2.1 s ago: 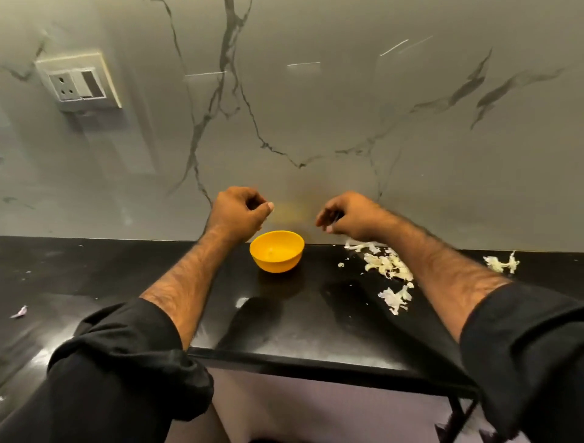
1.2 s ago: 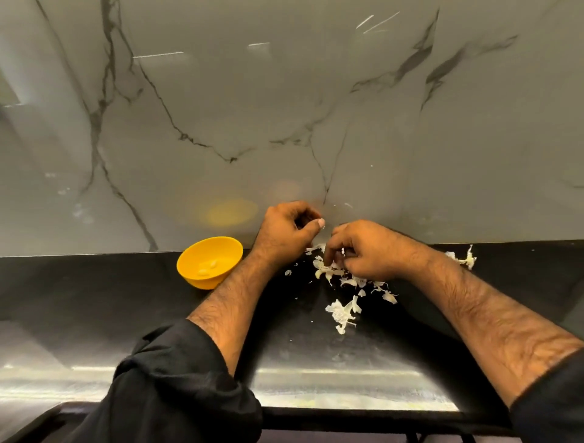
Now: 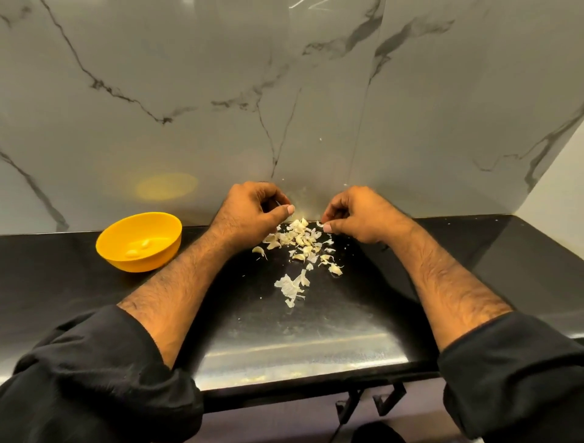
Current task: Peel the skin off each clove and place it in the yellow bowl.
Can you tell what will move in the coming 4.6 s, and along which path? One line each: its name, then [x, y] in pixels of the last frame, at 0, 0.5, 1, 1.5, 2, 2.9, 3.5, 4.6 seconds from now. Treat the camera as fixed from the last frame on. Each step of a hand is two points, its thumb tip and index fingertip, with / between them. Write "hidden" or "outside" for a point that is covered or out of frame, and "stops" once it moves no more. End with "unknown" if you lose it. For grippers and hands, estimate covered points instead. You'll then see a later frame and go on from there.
left hand: [290, 205]/[287, 205] [290, 206]/[286, 206] [287, 204]/[283, 204] [296, 201]/[295, 199] [293, 197]/[292, 200] [284, 204]/[289, 209] [291, 191]/[293, 184] [291, 199]/[292, 194]
right hand: [324, 226]/[324, 222] [326, 231]/[323, 229] [328, 232]/[324, 231] [308, 204]/[302, 195] [304, 201]/[302, 193] [299, 202]/[294, 195] [312, 192]/[302, 182] [303, 192]/[298, 199]

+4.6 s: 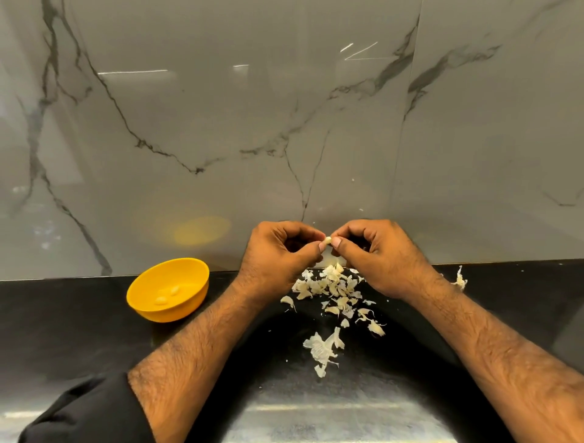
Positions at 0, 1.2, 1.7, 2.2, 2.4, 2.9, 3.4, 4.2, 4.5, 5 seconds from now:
small garlic clove: [328, 240] [327, 237] [328, 239] [327, 246] [326, 248] [329, 246] [333, 233] [327, 239] [327, 243] [327, 252]
left hand: [321, 245]/[323, 239] [320, 240]/[321, 242] [322, 244]/[323, 247] [319, 249]/[323, 252] [316, 250]/[321, 254] [317, 247]/[319, 253] [324, 240]/[323, 238] [321, 245]/[322, 235] [321, 243]/[320, 238] [319, 248]/[321, 249]
right hand: [334, 237]/[330, 245] [328, 242]/[325, 239] [330, 249]/[330, 236] [331, 255]/[328, 244] [328, 257]/[327, 247] [331, 256]/[330, 244] [340, 245]/[337, 231] [335, 241]/[331, 240] [332, 242]/[329, 250] [333, 248]/[334, 258]

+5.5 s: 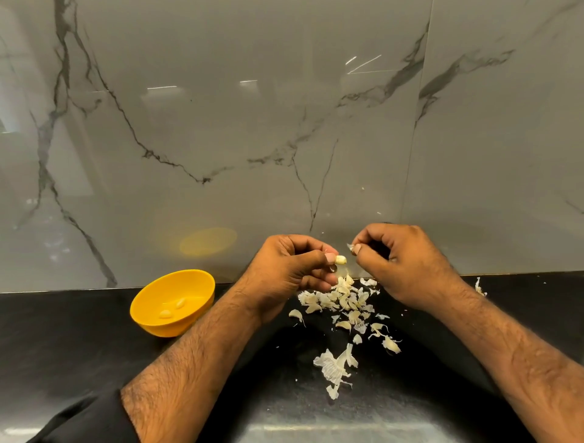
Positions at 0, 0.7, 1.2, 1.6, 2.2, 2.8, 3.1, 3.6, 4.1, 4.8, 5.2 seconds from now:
small garlic clove: [340, 260] [337, 250] [341, 253] [341, 250] [334, 247] [329, 242] [340, 253] [340, 258] [355, 234] [346, 243] [341, 250]
left hand: [330, 258]/[333, 260] [326, 257]/[329, 247] [330, 258]/[332, 251] [329, 256]/[335, 250] [328, 252]/[337, 257] [323, 252]/[328, 256] [335, 257]/[332, 264] [332, 261]/[332, 270] [335, 264]/[332, 272] [337, 262]/[323, 265] [330, 250]/[333, 250]
right hand: [354, 244]/[356, 256] [347, 251]/[343, 255] [349, 252]/[346, 259] [351, 252]/[348, 259] [350, 256]/[349, 265] [348, 249]/[341, 236] [344, 254]/[341, 251] [344, 258]/[342, 255] [363, 237]/[353, 232] [358, 250]/[349, 241] [352, 255]/[345, 249]

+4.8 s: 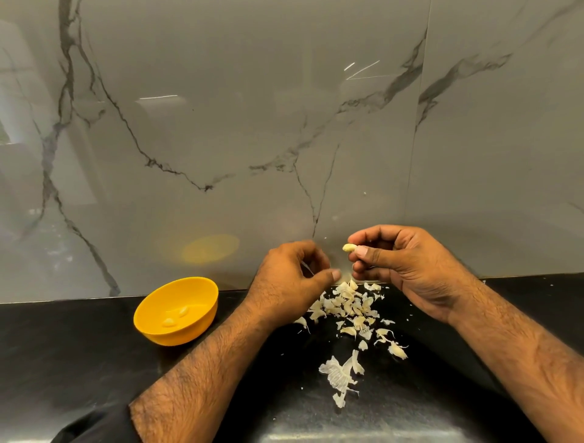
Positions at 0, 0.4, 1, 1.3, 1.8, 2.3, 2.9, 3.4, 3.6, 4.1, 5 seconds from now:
small garlic clove: [349, 248] [344, 255] [342, 258] [342, 256] [344, 258] [344, 254] [344, 261] [344, 263] [341, 255] [340, 254] [344, 259]
left hand: [340, 267]/[326, 271] [334, 256]/[336, 255] [332, 256]/[335, 262] [331, 253]/[334, 260] [334, 257]/[339, 258] [339, 261]/[340, 255] [339, 260]/[339, 257] [335, 266]/[338, 265] [334, 260]/[334, 259] [336, 260]/[334, 257] [339, 264]/[339, 262]
right hand: [361, 255]/[353, 246] [355, 260]/[348, 254] [351, 264]/[350, 257] [351, 263]/[349, 254] [354, 263]/[352, 256] [355, 261]/[350, 254] [345, 259]/[338, 263] [349, 258]/[352, 269] [356, 253]/[354, 264] [350, 264]/[345, 255] [349, 262]/[344, 263]

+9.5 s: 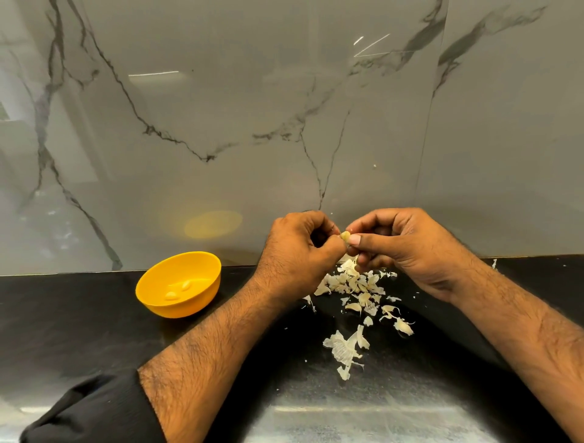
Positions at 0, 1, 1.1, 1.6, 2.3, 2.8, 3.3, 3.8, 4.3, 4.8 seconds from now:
small garlic clove: [346, 237] [357, 227] [359, 223] [353, 231] [349, 234] [352, 238] [343, 233] [334, 221] [350, 232] [351, 232]
left hand: [338, 235]/[338, 243] [337, 242]/[337, 247] [331, 238]/[333, 248] [346, 236]/[345, 232] [343, 240]/[342, 234] [347, 246]/[344, 240] [339, 241]/[343, 227] [328, 237]/[333, 215] [348, 240]/[345, 231] [347, 239]/[344, 230]
right hand: [354, 243]/[349, 235] [362, 231]/[355, 227] [367, 227]/[358, 223] [364, 234]/[356, 226] [355, 233]/[349, 241] [357, 237]/[354, 244] [359, 238]/[354, 243] [377, 238]/[371, 250] [349, 237]/[345, 229] [360, 230]/[362, 234]

